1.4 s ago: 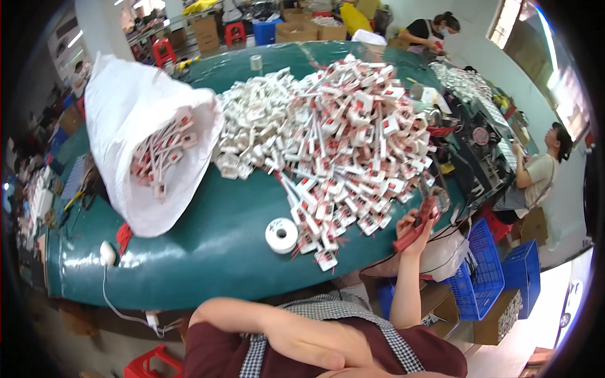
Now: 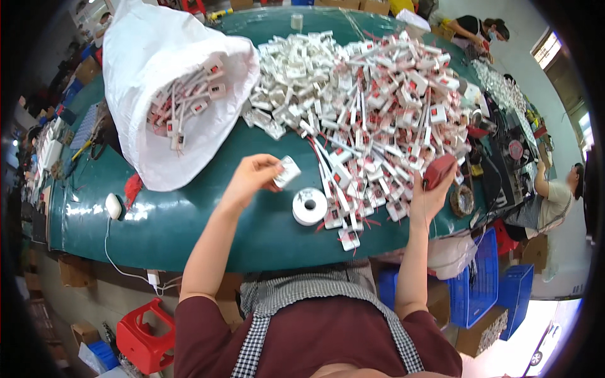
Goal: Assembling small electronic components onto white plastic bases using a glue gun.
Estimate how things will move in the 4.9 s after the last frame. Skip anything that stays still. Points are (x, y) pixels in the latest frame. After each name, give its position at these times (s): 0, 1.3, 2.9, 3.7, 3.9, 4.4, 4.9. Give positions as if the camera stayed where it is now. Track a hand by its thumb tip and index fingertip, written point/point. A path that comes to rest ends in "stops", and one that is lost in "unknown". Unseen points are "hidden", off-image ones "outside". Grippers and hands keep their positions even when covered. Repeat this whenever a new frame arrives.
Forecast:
red soldering gun: (439, 171) (437, 162) (397, 245) (390, 257) stops
white square plastic base: (286, 172) (319, 212) (309, 208) stops
white switch housing with stem and red wires: hidden hidden (235, 224) (251, 254) stops
left hand: (280, 166)/(279, 168) (309, 218)/(323, 200) (301, 206)/(299, 202) (300, 214)/(299, 212) stops
right hand: (418, 172)/(457, 163) (417, 164)/(455, 155) (380, 273)/(379, 240) (370, 278)/(372, 247) (369, 278)/(371, 248) (368, 278)/(370, 257) (366, 276)/(369, 254)

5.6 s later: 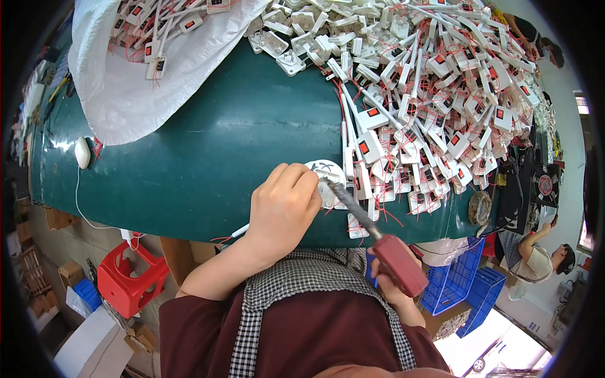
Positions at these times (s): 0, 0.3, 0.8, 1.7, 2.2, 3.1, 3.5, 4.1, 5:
red soldering gun: (395, 260) (414, 213) (404, 247) (394, 254) (370, 178) (350, 178) (390, 217) (359, 171) (349, 176)
white switch housing with stem and red wires: (241, 231) (241, 231) (243, 232) (246, 231) (246, 232) (291, 165) (249, 222) (305, 173) hidden
left hand: (308, 189)/(311, 186) (311, 189)/(310, 186) (308, 185)/(308, 183) (311, 186)/(312, 182) (310, 186)/(311, 182) (296, 201)/(301, 197) (317, 190)/(317, 187) (313, 194)/(315, 187) (315, 201)/(316, 194)
right hand: (369, 277)/(382, 246) (374, 234)/(383, 209) (380, 270)/(389, 226) (369, 269)/(384, 233) (339, 212)/(372, 152) (315, 205)/(370, 155) (347, 228)/(383, 192) (338, 206)/(359, 139) (322, 205)/(375, 148)

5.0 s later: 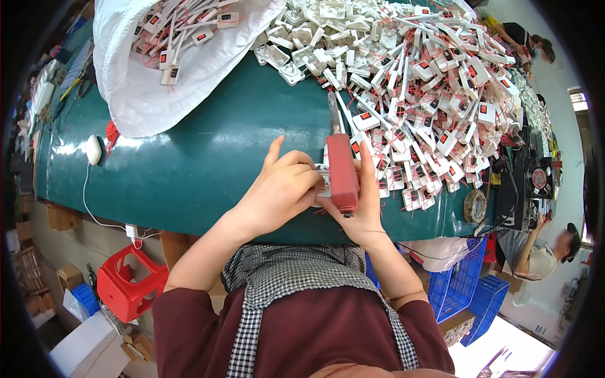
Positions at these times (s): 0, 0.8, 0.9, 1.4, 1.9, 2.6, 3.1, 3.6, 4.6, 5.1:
red soldering gun: (342, 170) (410, 266) (411, 265) (407, 263) (408, 259) (422, 261) (465, 249) (495, 271) (416, 235) (450, 247)
white switch housing with stem and red wires: hidden hidden hidden hidden hidden hidden hidden hidden (393, 221) (414, 226)
left hand: (312, 194)/(313, 186) (314, 194)/(311, 191) (315, 194)/(312, 190) (313, 197)/(312, 193) (315, 197)/(313, 193) (314, 195)/(312, 193) (309, 193)/(307, 189) (317, 200)/(325, 173) (307, 66)/(305, 49) (294, 190)/(303, 184)
right hand: (319, 199)/(364, 143) (380, 279)/(386, 262) (381, 278)/(385, 264) (382, 278)/(395, 245) (384, 273)/(400, 238) (395, 270)/(410, 242) (468, 262)/(460, 239) (482, 277)/(498, 254) (390, 238)/(434, 232) (414, 246)/(436, 236)

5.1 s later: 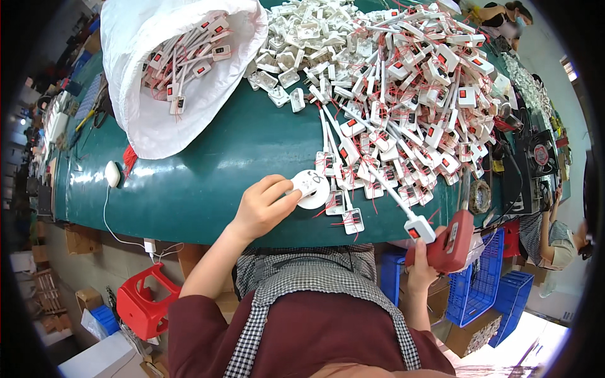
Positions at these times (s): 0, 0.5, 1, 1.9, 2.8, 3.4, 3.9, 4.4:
red soldering gun: (454, 240) (445, 230) (385, 236) (371, 194) (406, 241) (405, 250) (392, 252) (392, 255)
white switch housing with stem and red wires: (414, 223) (402, 216) (337, 231) (302, 225) (289, 194) (290, 197) (291, 196) (296, 201)
left hand: (293, 197)/(298, 190) (299, 202)/(304, 192) (307, 232)/(307, 202) (318, 235)/(321, 211) (299, 193)/(300, 188) (303, 197)/(305, 191) (299, 191)/(299, 188) (302, 196)/(301, 192)
right hand: (417, 243)/(437, 231) (405, 234)/(452, 212) (360, 238)/(393, 211) (323, 225)/(360, 171) (370, 265)/(378, 228) (378, 274)/(389, 236) (367, 273)/(370, 244) (365, 271)/(371, 241)

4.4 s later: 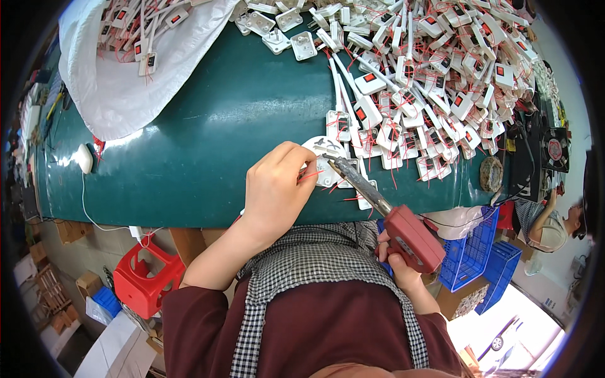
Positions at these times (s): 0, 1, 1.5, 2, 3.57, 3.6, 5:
red soldering gun: (409, 235) (404, 236) (403, 235) (426, 230) (433, 211) (438, 217) (424, 243)
white switch housing with stem and red wires: (302, 173) hidden hidden hidden (234, 200) (235, 199) (277, 153)
right hand: (379, 251)/(387, 217) (374, 251)/(383, 223) (372, 252)/(382, 220) (391, 251)/(401, 214) (384, 229)/(400, 190) (389, 238)/(402, 201) (395, 260)/(400, 240)

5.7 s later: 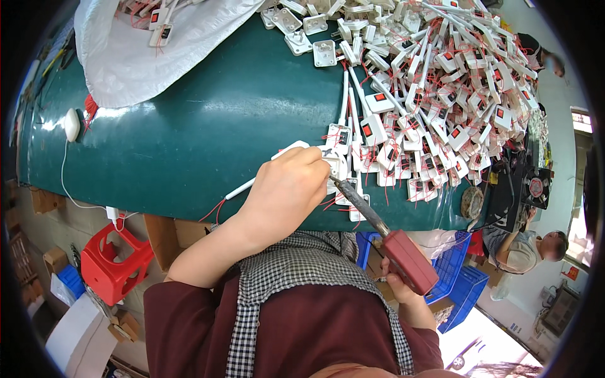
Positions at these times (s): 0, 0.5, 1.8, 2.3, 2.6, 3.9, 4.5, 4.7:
red soldering gun: (405, 258) (408, 257) (459, 256) (455, 245) (451, 242) (425, 231) (423, 233) (422, 235)
white switch housing with stem and red wires: (284, 154) hidden (296, 144) (237, 196) (237, 194) hidden hidden hidden
white square plastic base: (324, 53) (324, 53) (324, 53) (324, 53) (324, 53) hidden (324, 162) (327, 164)
right hand: (378, 273)/(385, 250) (382, 273)/(397, 236) (468, 258)/(470, 242) (453, 262)/(447, 231) (447, 260)/(439, 227) (397, 227)/(447, 223) (395, 226)/(444, 228) (394, 229)/(444, 230)

